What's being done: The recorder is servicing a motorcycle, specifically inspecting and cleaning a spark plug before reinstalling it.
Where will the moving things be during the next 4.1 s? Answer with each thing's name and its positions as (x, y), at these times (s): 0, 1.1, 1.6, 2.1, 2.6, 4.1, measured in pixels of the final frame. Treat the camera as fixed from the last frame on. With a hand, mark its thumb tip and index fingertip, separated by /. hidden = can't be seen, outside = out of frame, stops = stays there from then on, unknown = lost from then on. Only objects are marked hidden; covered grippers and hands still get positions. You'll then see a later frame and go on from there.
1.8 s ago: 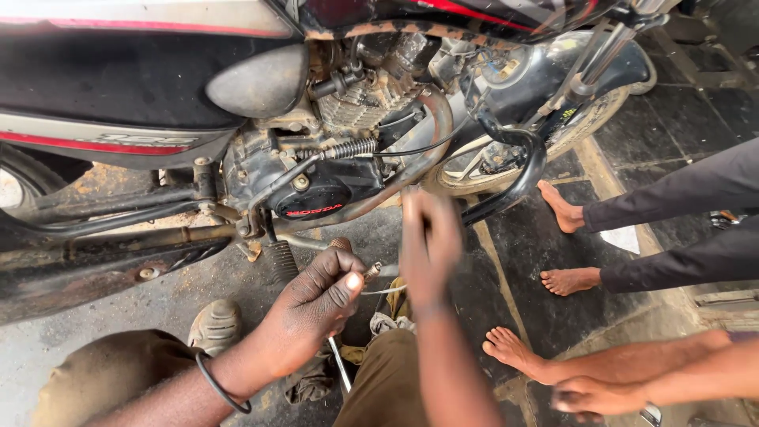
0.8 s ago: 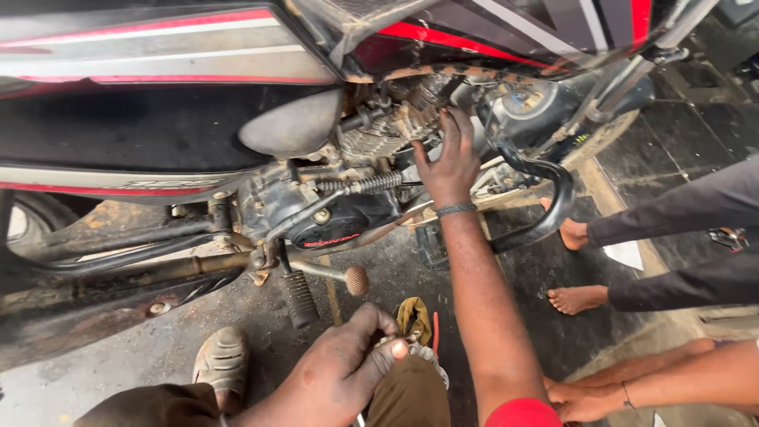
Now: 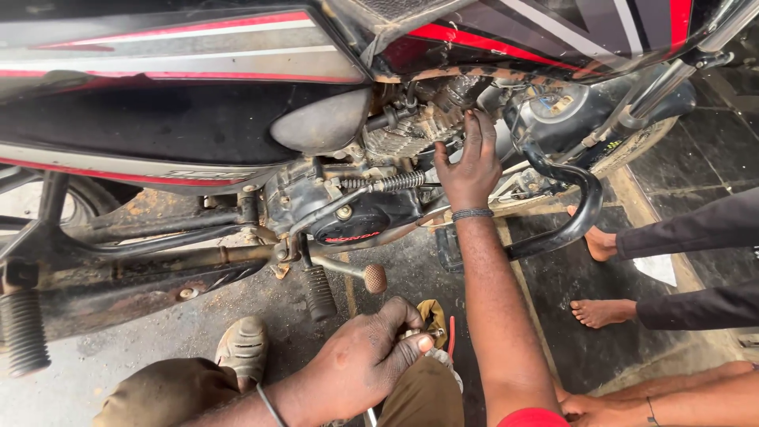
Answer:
spark plug: (417, 334) (428, 370) (433, 368) (359, 256) (401, 278) (403, 310)
thin steel wire cable: hidden (371, 213) (323, 266) (425, 274) (423, 280) (410, 325)
left hand: (429, 341)/(413, 332) (434, 396)/(417, 356) (427, 380)/(423, 347) (363, 273)/(355, 265) (388, 276)/(395, 287) (397, 323)/(385, 319)
right hand: (439, 143)/(471, 112) (251, 182)/(257, 144) (353, 219)/(357, 179) (441, 269)/(453, 248) (435, 288)/(439, 283) (421, 314)/(424, 313)

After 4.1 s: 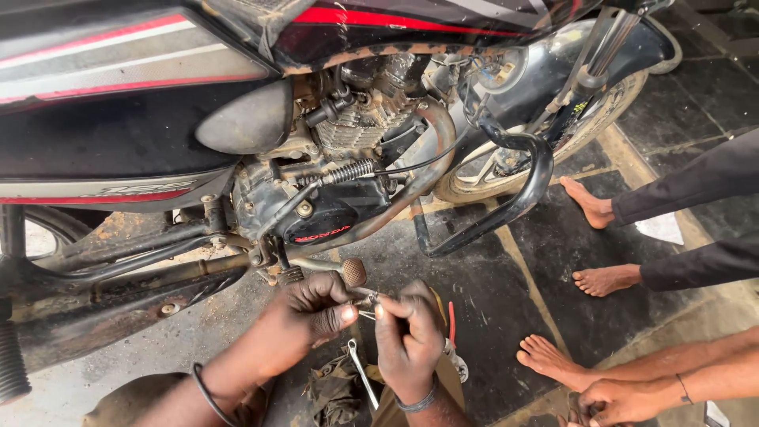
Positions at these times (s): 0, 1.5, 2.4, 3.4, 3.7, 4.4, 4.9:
spark plug: (362, 301) (367, 291) (363, 297) (366, 306) (376, 308) (374, 318) (364, 318)
thin steel wire cable: (368, 314) (378, 324) (384, 293) hidden hidden hidden hidden
left hand: (356, 315)/(346, 312) (352, 289)/(363, 304) (365, 314)/(353, 296) (363, 316)/(358, 302) (380, 320)/(368, 299) (383, 337)/(368, 306) (373, 332)/(356, 302)
right hand: (380, 302)/(381, 301) (399, 292)/(397, 287) (388, 299)/(388, 295) (397, 134)/(425, 91) stops

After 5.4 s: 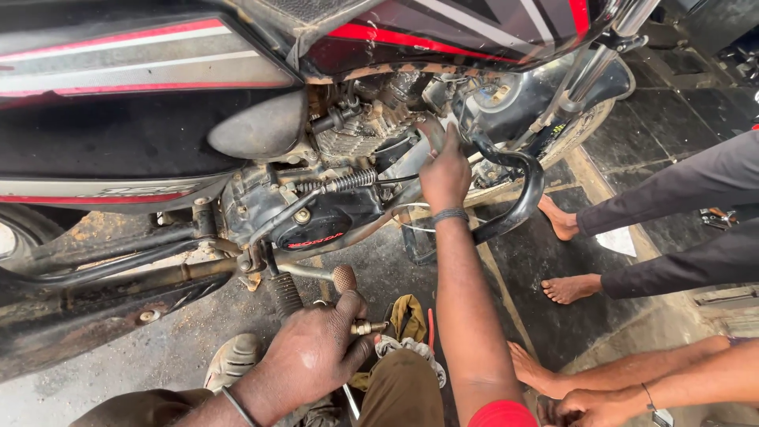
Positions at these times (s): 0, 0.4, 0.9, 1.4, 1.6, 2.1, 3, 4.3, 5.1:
spark plug: (369, 327) (379, 347) (374, 338) (342, 330) (330, 327) (301, 320) (337, 282) (367, 309) hidden
thin steel wire cable: (409, 216) (400, 189) hidden hidden hidden hidden (372, 325) (381, 329) (385, 359)
left hand: (374, 341)/(361, 308) (380, 360)/(366, 331) (378, 351)/(364, 329) (352, 360)/(343, 342) (321, 374)/(316, 359) (291, 320)/(279, 311) (337, 303)/(336, 279) (366, 326)/(352, 315) (384, 370)/(373, 363)
right hand: (433, 154)/(452, 123) (407, 144)/(422, 124) (388, 143)/(426, 105) (391, 144)/(426, 110) (390, 154)/(429, 112) (391, 362)/(362, 361) (385, 324)/(383, 317) (390, 302)/(392, 299) (385, 323)/(387, 318)

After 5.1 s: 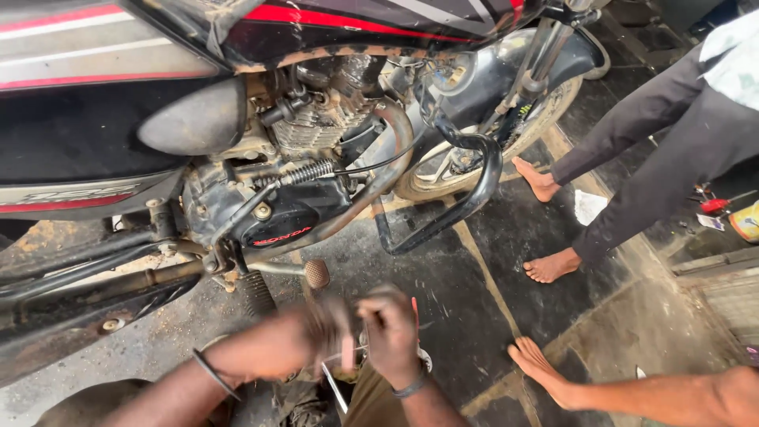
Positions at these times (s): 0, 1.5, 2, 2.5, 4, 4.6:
spark plug: hidden (392, 372) hidden hidden (344, 94) (332, 85)
metal kick-start lever: (253, 203) (253, 203) (254, 187) (270, 267) (262, 263) hidden
left hand: (351, 359)/(341, 353) (379, 377)/(382, 316) (341, 222)/(309, 158) (348, 298)/(307, 282) (351, 289)/(316, 281) (305, 236)/(305, 230)
right hand: (355, 312)/(356, 308) (400, 391)/(386, 369) unknown

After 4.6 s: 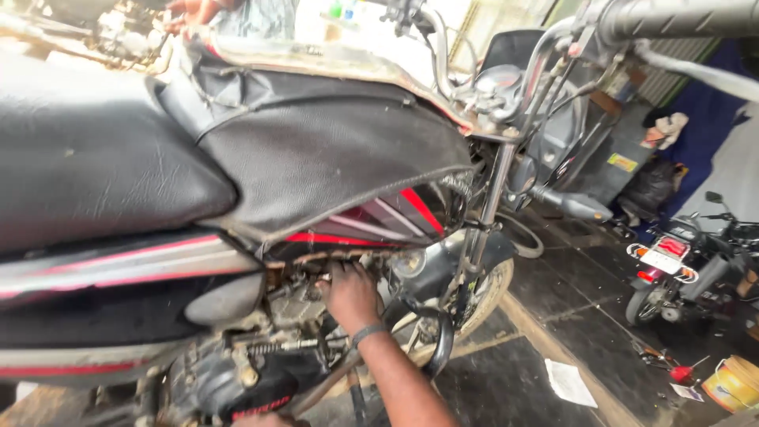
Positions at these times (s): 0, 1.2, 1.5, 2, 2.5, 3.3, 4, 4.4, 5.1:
spark plug: (323, 278) hidden hidden (325, 278) (323, 292) hidden hidden hidden (341, 280)
left hand: (295, 418)/(295, 412) outside outside outside outside (43, 384)/(131, 359) (96, 380)/(164, 357) (110, 390)/(164, 364) outside
right hand: (320, 282)/(333, 272) (330, 275)/(332, 269) (320, 269)/(329, 272) (326, 275)/(338, 279) (328, 307)/(356, 274) (251, 329)/(212, 319) (210, 331)/(217, 298) (212, 333)/(214, 302) (351, 285)/(352, 274)

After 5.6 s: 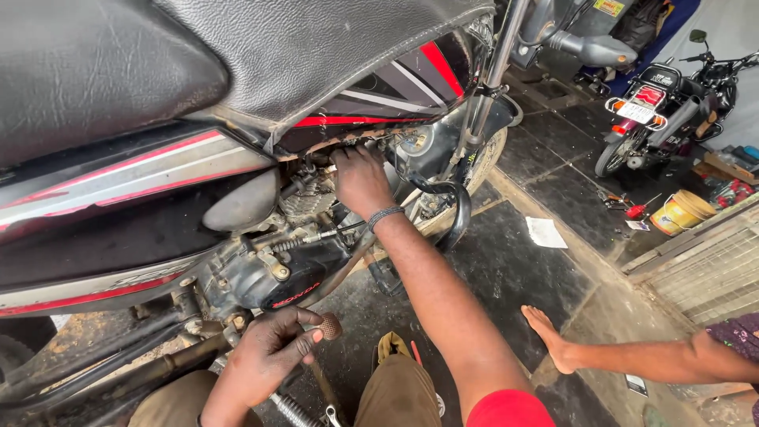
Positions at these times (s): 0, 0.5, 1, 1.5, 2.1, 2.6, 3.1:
left hand: (317, 335)/(320, 329) (311, 330)/(314, 319) (233, 299)/(168, 279) (262, 304)/(235, 275) (298, 335)/(299, 311) (303, 322)/(301, 300) (306, 316)/(307, 298)
right hand: (340, 171)/(338, 159) (332, 173)/(341, 167) (327, 174)/(338, 169) (331, 171)/(337, 161) (336, 194)/(353, 163) (355, 178)/(357, 169) (332, 169)/(333, 156)

